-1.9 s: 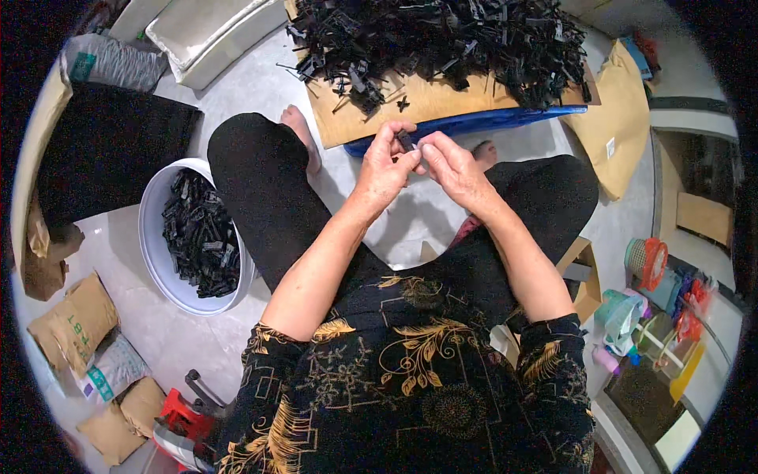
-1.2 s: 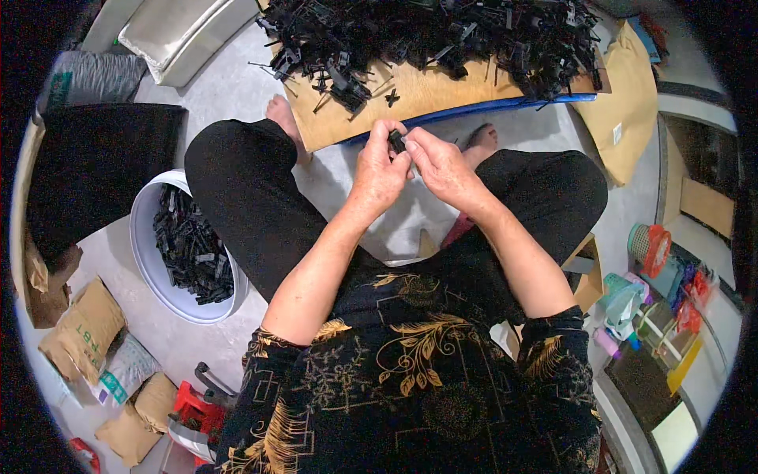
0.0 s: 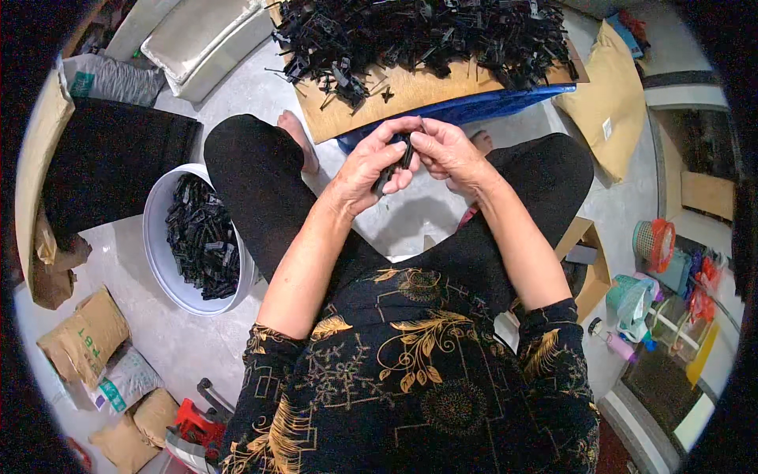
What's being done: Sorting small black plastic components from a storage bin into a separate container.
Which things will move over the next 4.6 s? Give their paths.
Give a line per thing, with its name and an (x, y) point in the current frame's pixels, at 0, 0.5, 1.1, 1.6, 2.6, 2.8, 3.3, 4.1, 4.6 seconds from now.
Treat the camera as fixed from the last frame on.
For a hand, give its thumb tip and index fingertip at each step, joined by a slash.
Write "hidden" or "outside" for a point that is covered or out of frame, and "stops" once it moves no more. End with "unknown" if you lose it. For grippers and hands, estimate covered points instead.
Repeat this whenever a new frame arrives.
small black plastic part: (404, 148) (401, 129) (402, 127) (386, 153) (440, 148) (267, 170) hidden hidden hidden
small black plastic part: hidden hidden hidden hidden (430, 165) (405, 162) (405, 148) (395, 170) (395, 168)
small metal trimming blade: hidden hidden hidden hidden hidden hidden (419, 150) (411, 191) (415, 166)
left hand: (405, 142)/(419, 128) (405, 141)/(407, 122) (401, 139)/(402, 122) (390, 164)/(390, 146) (440, 169)/(435, 145) (273, 181)/(255, 157) (199, 240)/(186, 231) (406, 202)/(393, 143) (409, 181)/(402, 160)
right hand: (413, 136)/(407, 136) (414, 126)/(405, 136) (407, 129)/(397, 131) (402, 167)/(394, 167) (413, 187)/(412, 187) (413, 178)/(413, 181) (416, 159)/(424, 165) (410, 186)/(415, 185) (421, 160)/(415, 174)

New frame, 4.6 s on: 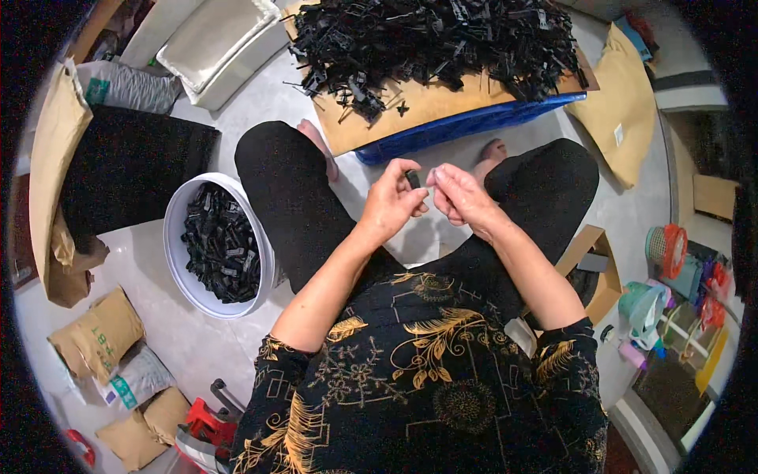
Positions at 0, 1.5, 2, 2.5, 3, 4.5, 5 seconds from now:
small black plastic part: hidden hidden hidden hidden hidden (439, 125) (421, 171)
small metal trimming blade: (431, 178) (442, 160) (437, 171) hidden hidden (454, 121) (431, 167)
left hand: (426, 192)/(419, 171) (412, 175)/(419, 158) (425, 198)/(431, 174) (419, 180)/(419, 157) (416, 181)/(418, 162) (426, 183)/(417, 154) (434, 192)/(416, 153)
right hand: (437, 172)/(431, 185) (432, 169)/(429, 171) (426, 180)/(423, 184) (430, 171)/(416, 171) (420, 172)/(411, 169) (445, 127)/(452, 139) (429, 173)/(419, 180)

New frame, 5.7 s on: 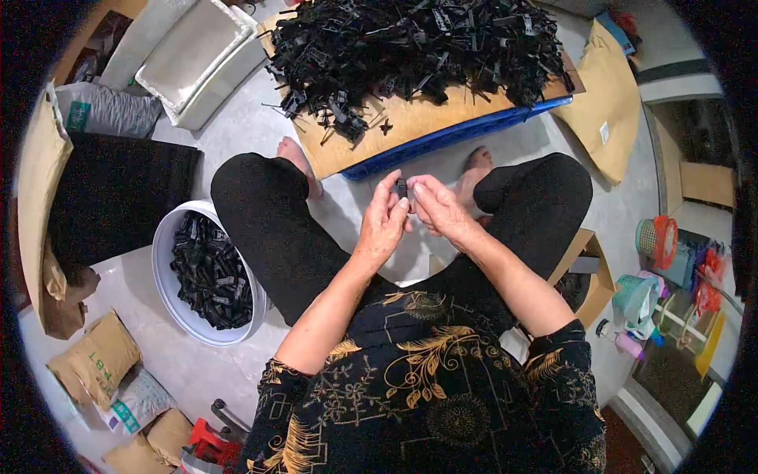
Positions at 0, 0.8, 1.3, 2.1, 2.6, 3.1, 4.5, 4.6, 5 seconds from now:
small black plastic part: (402, 187) (402, 187) (401, 200) (393, 198) (407, 212) (399, 205) (368, 230) (338, 245) (205, 281)
small metal trimming blade: hidden hidden hidden (427, 180) (420, 196) hidden (518, 107) (518, 110) (507, 112)
left hand: (408, 201)/(400, 175) (406, 198)/(404, 178) (402, 207)/(401, 184) (387, 196)/(394, 178) (416, 226)/(413, 192) (410, 215)/(407, 200) (371, 201)/(370, 205) (335, 214)/(335, 216) (185, 261)/(189, 262)
right hand: (418, 185)/(407, 187) (409, 193)/(402, 186) (402, 200)/(395, 195) (417, 194)/(415, 194) (407, 212)/(414, 212) (411, 208)/(410, 216) (507, 105)/(509, 113) (505, 108)/(507, 117) (492, 112)/(494, 122)

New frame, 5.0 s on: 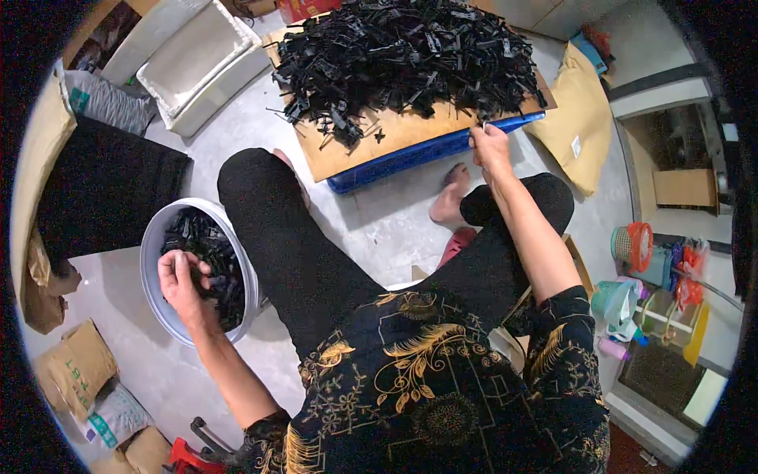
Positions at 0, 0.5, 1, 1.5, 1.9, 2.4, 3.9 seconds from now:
small black plastic part: (198, 276) (185, 267) hidden hidden hidden hidden hidden
small black plastic part: (481, 120) (402, 108) (410, 100) (395, 193) (384, 187) (385, 193) (397, 190)
small metal trimming blade: (486, 127) (409, 108) (420, 97) (406, 186) (407, 184) hidden (413, 176)
left hand: (179, 254)/(183, 256) (186, 265)/(179, 262) (319, 207)/(299, 169) (403, 210)/(397, 169) (399, 201)/(391, 177) (399, 203)/(388, 189) (401, 201)/(405, 180)
right hand: (473, 127)/(474, 136) (401, 118)/(405, 122) (405, 106)/(411, 111) (399, 201)/(410, 206) (412, 180)/(406, 195) (399, 196)/(399, 204) (401, 188)/(395, 190)

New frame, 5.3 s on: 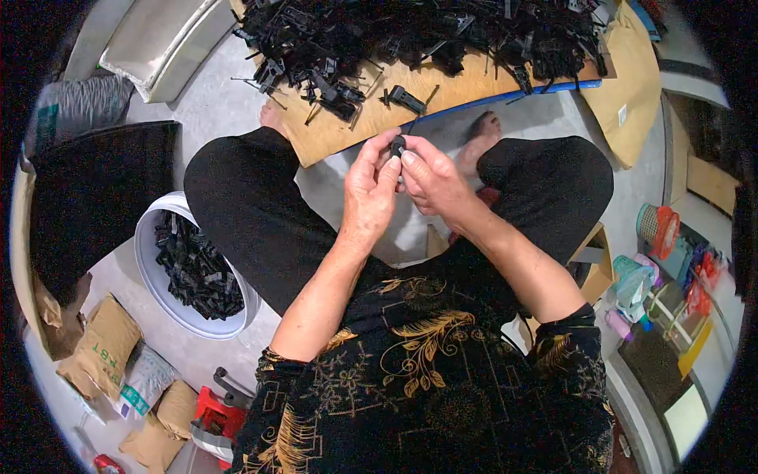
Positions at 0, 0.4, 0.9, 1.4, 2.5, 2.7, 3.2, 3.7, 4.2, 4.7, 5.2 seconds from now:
small black plastic part: (398, 146) (395, 145) (389, 152) (374, 181) hidden hidden hidden hidden (357, 196) (371, 213) hidden
small black plastic part: (405, 100) (405, 100) (405, 100) (404, 94) (397, 155) (399, 157) (396, 155) (385, 158) (373, 154) (403, 181) (401, 174)
left hand: (398, 159)/(397, 132) (399, 158)/(397, 133) (388, 158)/(391, 137) (370, 149)/(372, 151) (411, 167)/(393, 137) (410, 168)/(395, 139) (407, 169)/(398, 141) (391, 161)/(390, 139) (372, 156)/(364, 128) (398, 181)/(399, 146) (409, 183)/(404, 149)
right hand: (405, 153)/(390, 145) (402, 153)/(387, 145) (395, 151)/(383, 144) (408, 104)/(422, 88) (412, 153)/(404, 157) (416, 149)/(403, 150) (403, 156)/(391, 149) (391, 149)/(383, 147) (408, 158)/(405, 158) (409, 162)/(407, 158) (406, 162)/(407, 174)

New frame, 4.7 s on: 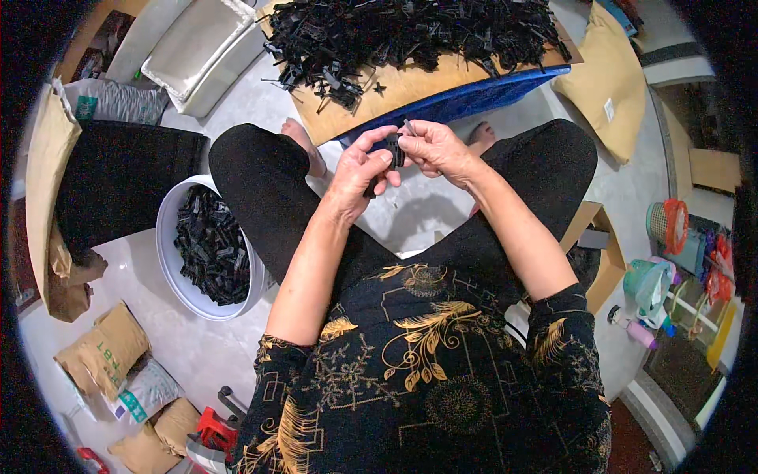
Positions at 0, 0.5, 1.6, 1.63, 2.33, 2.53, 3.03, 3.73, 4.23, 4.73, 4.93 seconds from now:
small black plastic part: (394, 149) (394, 148) (370, 137) (367, 135) (172, 248) (172, 247) hidden hidden hidden hidden hidden
small black plastic part: hidden hidden hidden hidden hidden (430, 62) (434, 49) (399, 171) (387, 150) stops
left hand: (392, 154)/(394, 131) (404, 162)/(399, 135) (379, 144)/(366, 128) (378, 143)/(363, 127) (177, 247)/(157, 237) (178, 249)/(160, 236) (189, 198)/(176, 185) (380, 148)/(407, 151) (402, 162)/(392, 140) (401, 165)/(389, 148) (401, 166)/(389, 148)
right hand: (401, 139)/(400, 140) (399, 142)/(402, 155) (378, 138)/(377, 141) (376, 136)/(374, 139) (433, 74)/(443, 61) (431, 70)/(441, 60) (438, 59)/(443, 46) (425, 167)/(398, 147) (408, 152)/(405, 152) (400, 158)/(402, 162) (398, 157)/(399, 158)

